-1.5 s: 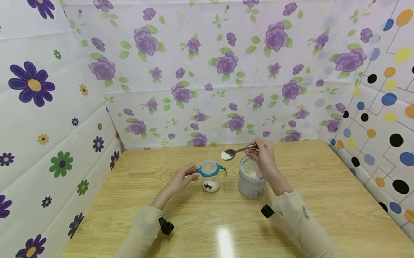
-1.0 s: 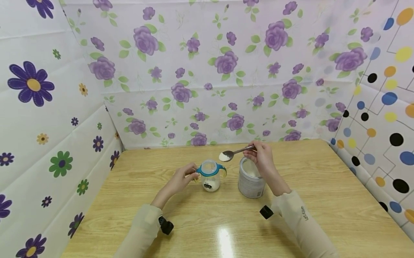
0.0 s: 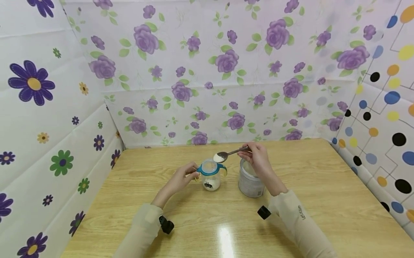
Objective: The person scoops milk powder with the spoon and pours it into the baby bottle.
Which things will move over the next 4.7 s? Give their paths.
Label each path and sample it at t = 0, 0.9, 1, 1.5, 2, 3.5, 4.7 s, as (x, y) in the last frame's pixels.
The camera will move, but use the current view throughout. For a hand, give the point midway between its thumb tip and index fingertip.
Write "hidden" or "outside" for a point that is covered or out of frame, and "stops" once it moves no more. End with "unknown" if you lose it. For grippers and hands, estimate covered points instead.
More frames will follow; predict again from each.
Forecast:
dark brown spoon: (231, 153) (224, 154) (223, 154) (221, 156) (220, 159) (227, 154) (240, 156)
right hand: (242, 144) (233, 143) (232, 144) (228, 147) (225, 152) (239, 145) (251, 143)

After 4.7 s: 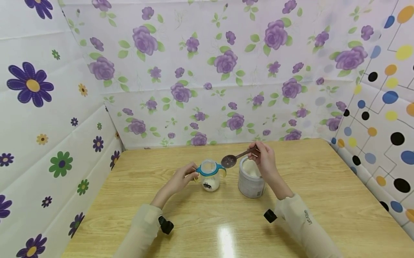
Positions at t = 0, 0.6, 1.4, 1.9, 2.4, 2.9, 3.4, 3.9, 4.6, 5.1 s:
dark brown spoon: (239, 156) (243, 157) (247, 158) (248, 159) (253, 158) (254, 159) (256, 158) (259, 157) (261, 157) (260, 162)
right hand: (250, 143) (254, 143) (257, 143) (258, 144) (262, 142) (263, 142) (266, 141) (269, 141) (263, 145) (260, 150)

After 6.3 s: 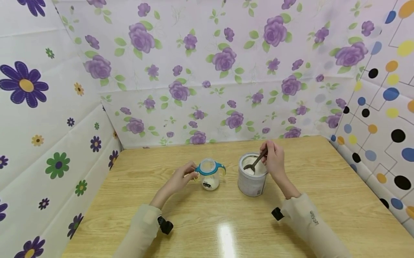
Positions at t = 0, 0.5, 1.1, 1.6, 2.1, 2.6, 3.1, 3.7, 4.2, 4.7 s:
dark brown spoon: (257, 161) (260, 157) (262, 155) (262, 154) (262, 152) (261, 151) (259, 151) (256, 150) (253, 150) (252, 151)
right hand: (261, 144) (268, 142) (271, 141) (273, 140) (274, 141) (273, 140) (272, 140) (268, 140) (266, 140) (265, 140)

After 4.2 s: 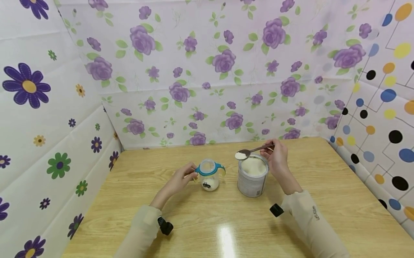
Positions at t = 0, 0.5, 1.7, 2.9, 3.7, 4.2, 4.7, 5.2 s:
dark brown spoon: (252, 150) (251, 151) (244, 154) (237, 155) (233, 156) (227, 157) (222, 157) (219, 158)
right hand: (266, 140) (264, 141) (256, 142) (249, 144) (244, 145) (239, 146) (234, 146) (229, 146)

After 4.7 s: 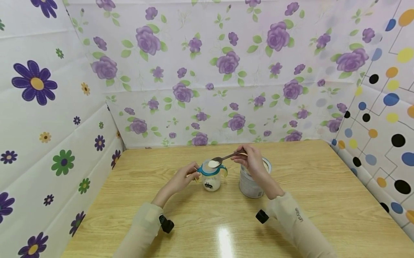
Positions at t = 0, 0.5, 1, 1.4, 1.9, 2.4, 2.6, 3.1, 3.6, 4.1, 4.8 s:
dark brown spoon: (225, 158) (222, 158) (219, 161) (218, 161) (219, 160) (219, 160) (218, 159) (219, 157) (221, 155) (223, 155) (240, 149)
right hand: (237, 147) (232, 147) (223, 150) (221, 153) (221, 151) (222, 150) (221, 150) (225, 146) (227, 145) (228, 148) (250, 138)

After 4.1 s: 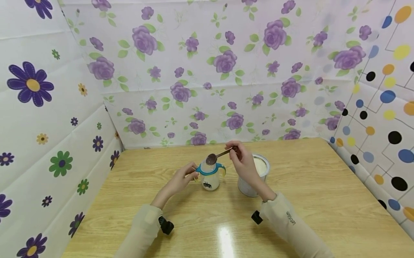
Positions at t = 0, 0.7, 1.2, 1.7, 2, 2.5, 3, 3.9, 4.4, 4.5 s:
dark brown spoon: (221, 154) (238, 148) (242, 148) (249, 149) (254, 151) (258, 152) (253, 158) (261, 159) (261, 155) (261, 154)
right hand: (226, 147) (248, 137) (252, 136) (259, 133) (263, 132) (260, 139) (250, 156) (270, 146) stops

